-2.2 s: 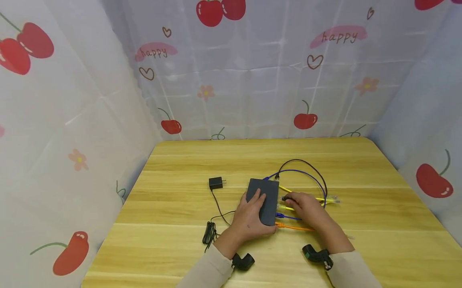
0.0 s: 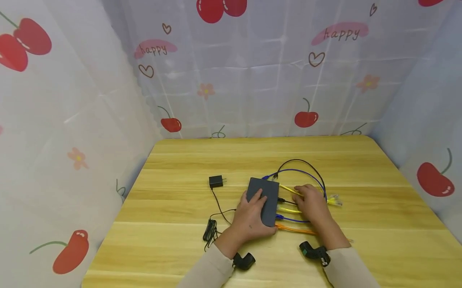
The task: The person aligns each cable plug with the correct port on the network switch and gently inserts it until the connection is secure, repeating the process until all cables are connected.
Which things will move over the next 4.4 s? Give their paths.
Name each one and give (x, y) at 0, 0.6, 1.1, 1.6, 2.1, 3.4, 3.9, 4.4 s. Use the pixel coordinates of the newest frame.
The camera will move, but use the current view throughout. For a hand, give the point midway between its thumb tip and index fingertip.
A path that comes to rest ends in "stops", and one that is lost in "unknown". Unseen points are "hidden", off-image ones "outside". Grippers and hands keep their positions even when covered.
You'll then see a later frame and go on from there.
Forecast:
yellow ethernet cable: (299, 194) (303, 196) (319, 200) (320, 199) (325, 201) (322, 198) stops
right hand: (295, 193) (304, 198) (287, 187) (288, 181) (289, 184) (285, 190) stops

